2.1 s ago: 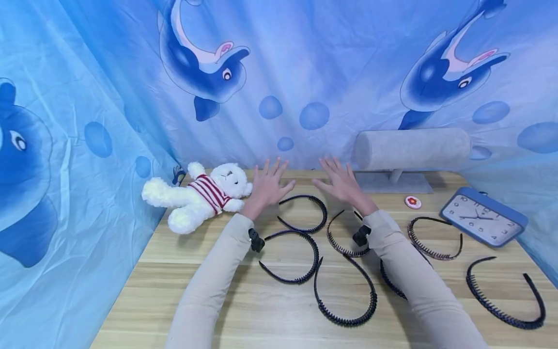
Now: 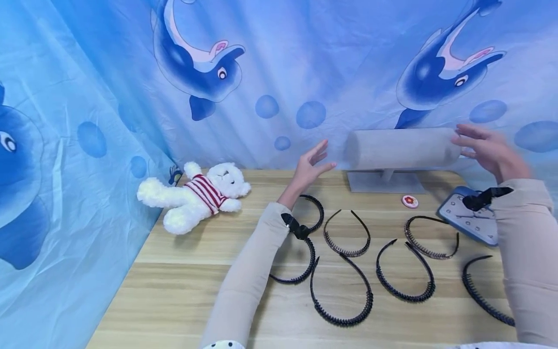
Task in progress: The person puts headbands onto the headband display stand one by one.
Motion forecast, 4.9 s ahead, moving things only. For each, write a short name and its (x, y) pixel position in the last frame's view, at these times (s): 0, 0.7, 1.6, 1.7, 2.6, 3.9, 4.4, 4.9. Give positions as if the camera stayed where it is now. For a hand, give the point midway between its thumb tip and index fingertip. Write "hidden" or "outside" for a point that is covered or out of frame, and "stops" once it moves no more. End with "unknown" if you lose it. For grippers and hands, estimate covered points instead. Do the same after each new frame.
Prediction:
gray headband display stand: (399, 153) (376, 153) (338, 155) (334, 155) (303, 153) stops
left hand: (328, 150) (323, 142) (286, 142) (282, 142) (255, 142) stops

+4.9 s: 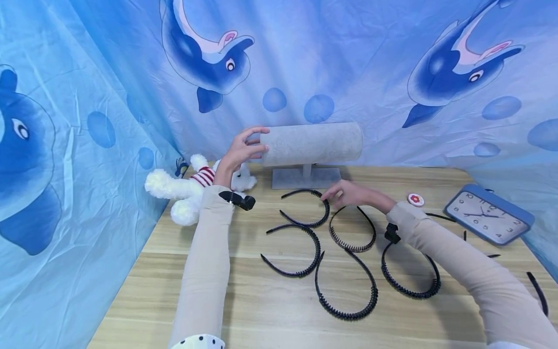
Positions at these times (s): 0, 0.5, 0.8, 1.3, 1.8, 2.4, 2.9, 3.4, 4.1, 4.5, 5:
black toothed headband: (307, 207) (306, 208) (306, 207) (304, 208) (305, 206) (311, 197) (322, 190) (351, 177) (395, 164) (395, 156) (385, 148)
right hand: (323, 205) (321, 210) (321, 213) (319, 217) (317, 214) (318, 199) (324, 181) (350, 162) (397, 142) (400, 135) (391, 130)

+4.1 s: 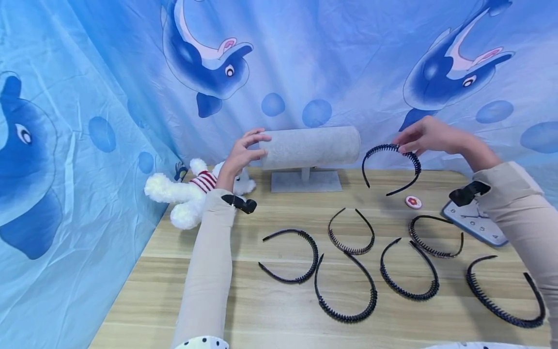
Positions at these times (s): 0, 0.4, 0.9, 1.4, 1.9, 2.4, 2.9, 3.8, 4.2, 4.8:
black toothed headband: (391, 167) (391, 159) (381, 152) (374, 148) (371, 147) (366, 144) (359, 144) (353, 144) (351, 146) (341, 147)
right hand: (393, 145) (396, 139) (388, 133) (378, 130) (370, 127) (362, 124) (356, 126) (351, 135) (351, 137) (340, 138)

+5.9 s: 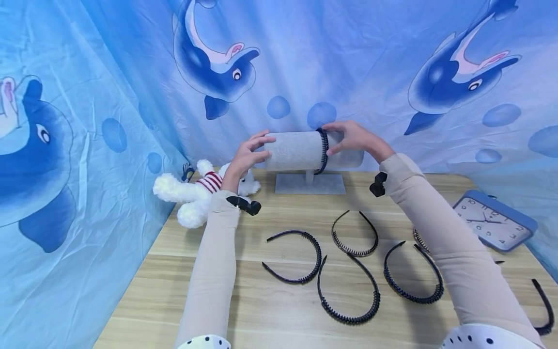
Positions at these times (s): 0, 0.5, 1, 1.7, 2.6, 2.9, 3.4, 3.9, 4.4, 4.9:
black toothed headband: (324, 150) (316, 150) (306, 151) (288, 151) (281, 152) stops
right hand: (321, 139) (313, 139) (302, 140) (282, 143) (282, 148) (301, 169) (342, 223) (366, 246) (367, 253) (366, 252)

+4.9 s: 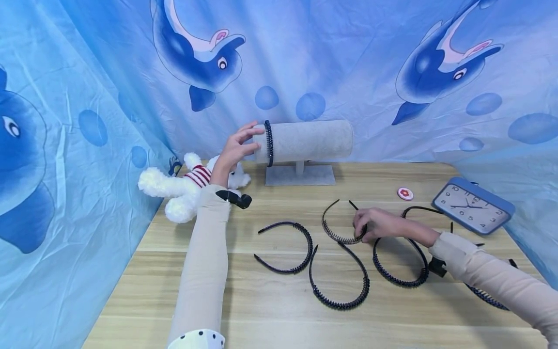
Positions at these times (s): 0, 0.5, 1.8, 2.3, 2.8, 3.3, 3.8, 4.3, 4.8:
pink-beaded toothed headband: (344, 223) (343, 215) (361, 197) (370, 191) (372, 182) (373, 173) (376, 159) (371, 146) (366, 138)
right hand: (356, 242) (354, 230) (362, 194) (368, 185) (373, 176) (377, 165) (385, 149) (381, 137) (372, 127)

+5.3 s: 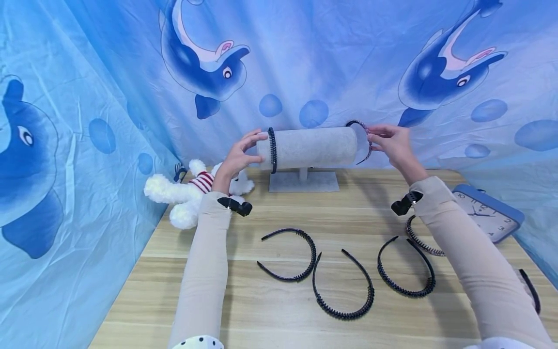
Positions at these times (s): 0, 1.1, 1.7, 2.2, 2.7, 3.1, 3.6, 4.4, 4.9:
pink-beaded toothed headband: (364, 142) (355, 145) (352, 145) (350, 146) (351, 146) (350, 146) (348, 147) (342, 148) (334, 148)
right hand: (365, 131) (353, 137) (353, 141) (352, 136) (347, 133) (345, 134) (345, 136) (337, 136) (331, 136)

